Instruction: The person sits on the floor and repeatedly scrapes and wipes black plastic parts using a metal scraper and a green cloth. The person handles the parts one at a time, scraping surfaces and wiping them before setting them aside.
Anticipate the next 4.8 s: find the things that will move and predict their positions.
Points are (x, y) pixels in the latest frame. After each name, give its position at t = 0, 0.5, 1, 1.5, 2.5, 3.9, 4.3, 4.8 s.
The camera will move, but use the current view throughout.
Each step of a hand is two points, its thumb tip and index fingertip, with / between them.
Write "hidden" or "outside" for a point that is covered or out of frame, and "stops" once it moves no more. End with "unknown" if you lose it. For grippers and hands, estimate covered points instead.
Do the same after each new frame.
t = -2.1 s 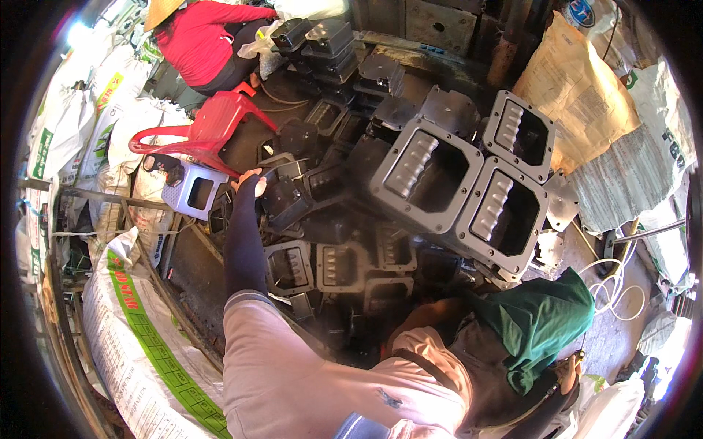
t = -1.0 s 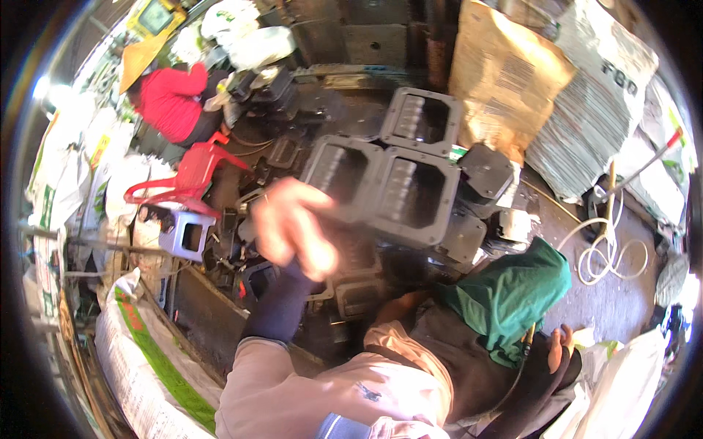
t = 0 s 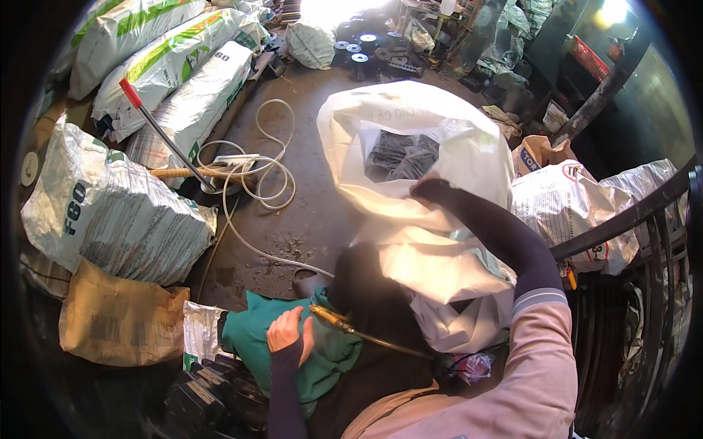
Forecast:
black plastic recessed housing: hidden hidden hidden (185, 292) (212, 257) (244, 242) (247, 244) (259, 244)
brass air gun with metal nozzle: (328, 316) (328, 316) (320, 289) (311, 260) (265, 270) (283, 265) (278, 265) (288, 254)
left hand: (308, 321)/(301, 311) (267, 319)/(256, 312) (256, 332)/(218, 325) (180, 296)/(187, 299) (195, 258)/(217, 255) (261, 252)/(234, 226) (266, 247)/(255, 228) (282, 251)/(279, 232)
right hand: (408, 199)/(411, 187) (412, 160)/(409, 144) (337, 300)/(342, 295) (319, 268)/(328, 258) (272, 283)/(286, 270) (294, 275)/(300, 257) (293, 268)/(299, 249) (299, 266)/(303, 244)

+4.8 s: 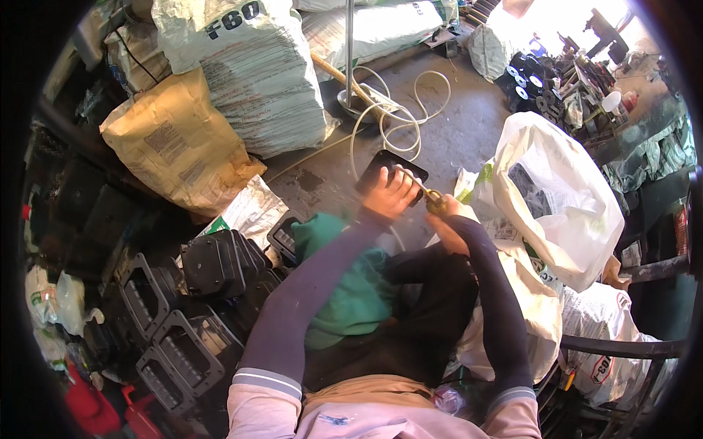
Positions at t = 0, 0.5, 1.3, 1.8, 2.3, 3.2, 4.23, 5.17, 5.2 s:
black plastic recessed housing: (392, 176) (381, 167) (355, 145) (350, 143) (360, 148) (366, 144) (390, 146) (373, 147) (373, 147)
brass air gun with metal nozzle: (435, 201) (445, 220) (419, 224) (408, 226) (435, 214) (436, 235) (405, 174) (440, 182) (440, 182)
left hand: (406, 195)/(417, 179) (382, 188)/(382, 148) (328, 144)/(350, 138) (324, 145)/(342, 136) (321, 151)/(341, 142) (348, 160)/(351, 155) (374, 166)/(360, 152) (357, 164)/(353, 159) (356, 164)/(353, 159)
right hand: (427, 217)/(437, 203) (437, 232)/(447, 224) (406, 236)/(418, 225) (400, 235)/(412, 225) (425, 220)/(432, 214) (427, 243)/(429, 234) (394, 186)/(410, 182) (431, 192)/(444, 190) (430, 192)/(443, 190)

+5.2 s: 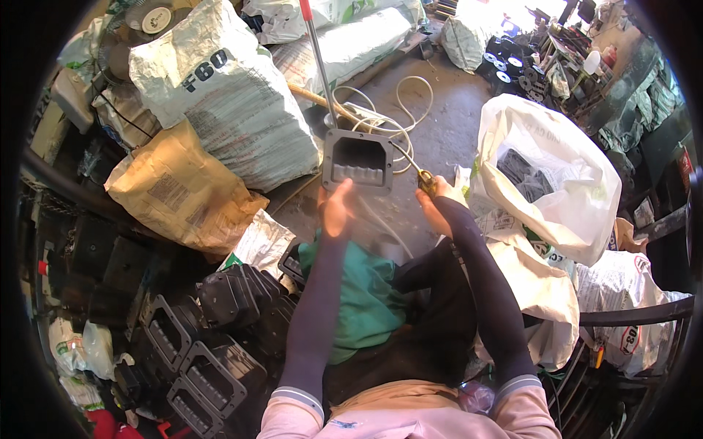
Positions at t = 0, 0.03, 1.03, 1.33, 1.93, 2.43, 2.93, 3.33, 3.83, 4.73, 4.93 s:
black plastic recessed housing: (358, 161) (358, 161) (349, 156) (362, 156) (360, 168) (364, 189) (358, 183) (359, 184) (349, 174) (338, 172) (335, 168)
brass air gun with metal nozzle: (426, 182) (426, 182) (391, 209) (394, 187) (424, 212) (414, 202) (408, 241) (413, 200) (427, 229) (423, 256) (414, 275)
left hand: (345, 181)/(342, 176) (345, 181)/(342, 176) (335, 173)/(334, 170) (342, 174)/(341, 171) (332, 172)/(329, 165) (328, 171)/(355, 176) (316, 170)/(338, 167) (319, 173)/(339, 170) (319, 170)/(317, 171) (306, 178)/(321, 175) (305, 181)/(327, 172)
right hand: (419, 194)/(433, 189) (418, 193)/(432, 188) (388, 227)/(401, 214) (385, 204)/(391, 193) (417, 227)/(426, 220) (404, 217)/(406, 220) (398, 255)/(409, 239) (389, 221)/(405, 210) (419, 240)/(428, 232) (410, 270)/(422, 263) (404, 284)/(418, 275)

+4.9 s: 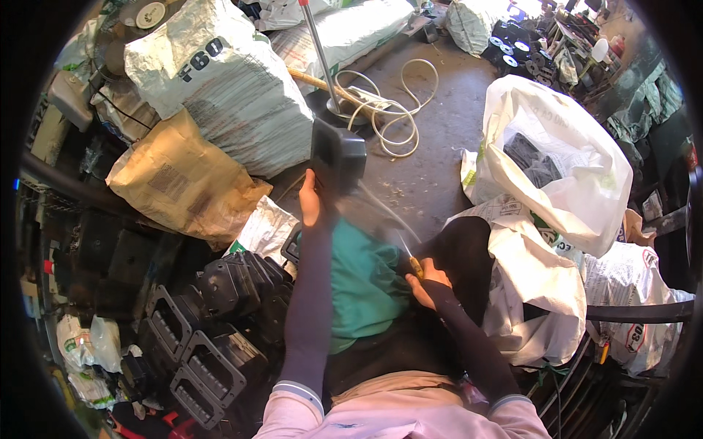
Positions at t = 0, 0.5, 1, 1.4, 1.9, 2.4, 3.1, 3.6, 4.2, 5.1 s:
black plastic recessed housing: (336, 156) (299, 237) (295, 255) (316, 275) (320, 276) (327, 273) (343, 281) (337, 288) (330, 274) (339, 281)
brass air gun with metal nozzle: (416, 267) (413, 284) (406, 284) stops
green cloth: (362, 280) (362, 280) (343, 291) (331, 268) (334, 291) (348, 287) (369, 260) (360, 275) (345, 244) (349, 242)
left hand: (305, 169)/(327, 160) (292, 213)/(321, 201) (273, 242)/(303, 218) (301, 229)/(308, 218) (301, 247)/(313, 226) (301, 241)/(314, 230) (362, 289)/(334, 247) (335, 296)/(331, 289) (335, 267)/(331, 238) (383, 338)/(370, 272)
right hand: (407, 275)/(422, 265) (375, 272)/(381, 266) (391, 238)/(394, 234) (337, 291)/(328, 255) (324, 254)/(314, 236) (310, 235)/(317, 229) (348, 250)/(342, 214) (326, 250)/(324, 234) (341, 264)/(341, 237) (346, 283)/(344, 260)

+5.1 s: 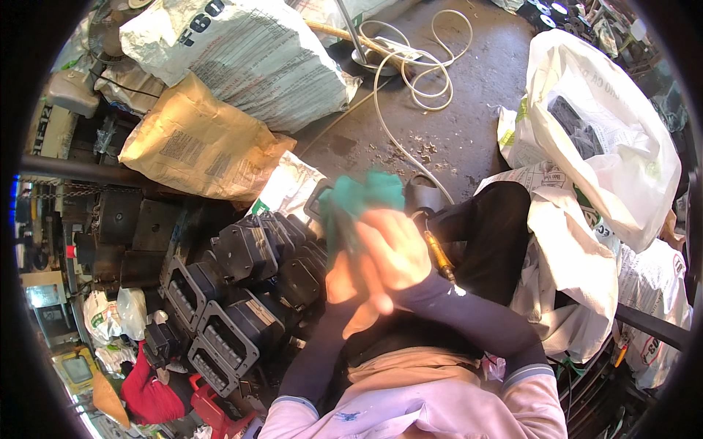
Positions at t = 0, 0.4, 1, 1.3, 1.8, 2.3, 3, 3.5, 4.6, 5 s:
black plastic recessed housing: (357, 252) (370, 265) (323, 239) (330, 263) (348, 239) (351, 240) (352, 231) (351, 229) (364, 234) (359, 227)
green cloth: (365, 214) (380, 239) (400, 249) (373, 248) (386, 243) (386, 261) (386, 267) (385, 243) (397, 270) (391, 240)
left hand: (403, 320)/(393, 243) (408, 310)/(400, 279) (265, 247)/(302, 219) (292, 237)/(323, 216) (304, 231)/(328, 228) (368, 273)/(322, 209) (366, 271)/(319, 210) (374, 260)/(333, 206) (374, 280)/(329, 208) (381, 265)/(337, 205)
right hand: (366, 253)/(363, 228) (354, 209)/(364, 210) (453, 206)/(442, 197) (330, 251)/(326, 205) (413, 183)/(407, 177) (374, 190)/(369, 179) (383, 219)/(380, 198) (396, 254)/(390, 230) (387, 210)/(379, 191) (400, 239)/(395, 220)

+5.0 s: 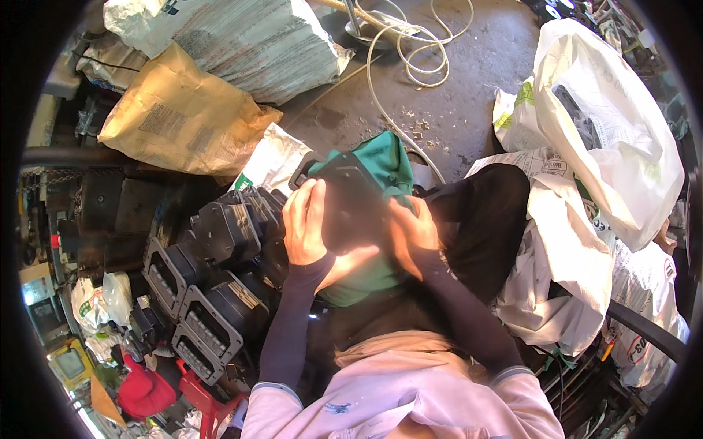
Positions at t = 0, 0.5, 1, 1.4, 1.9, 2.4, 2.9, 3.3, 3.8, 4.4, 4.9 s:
black plastic recessed housing: (349, 205) (341, 191) (334, 193) (311, 189) (389, 214) (418, 214) (328, 202) (348, 145) (338, 95) (346, 100) (356, 92)
brass air gun with metal nozzle: (427, 240) (426, 237) (426, 235) (496, 222) (499, 258) (502, 236) (505, 212) (542, 218) (433, 190) (449, 177) (432, 170)
green cloth: (382, 219) (373, 246) (381, 238) (411, 212) (443, 222) (347, 198) (405, 207) (352, 275) stops
left hand: (371, 246)/(326, 180) (352, 214)/(291, 174) (319, 205)/(308, 195) (290, 199)/(291, 187) (327, 214)/(358, 203) (362, 224)/(391, 208) (265, 232)/(302, 201) (314, 150)/(331, 134) (339, 102)/(324, 82) (349, 108)/(334, 88) (371, 120)/(347, 91)
right hand: (391, 218)/(387, 198) (404, 245)/(402, 227) (420, 237)/(434, 208) (493, 220)/(488, 218) (489, 262)/(495, 251) (457, 235)/(457, 224) (505, 243)/(497, 228) (530, 268)/(530, 193) (426, 206)/(438, 189) (437, 199)/(451, 183) (426, 188)/(438, 166)

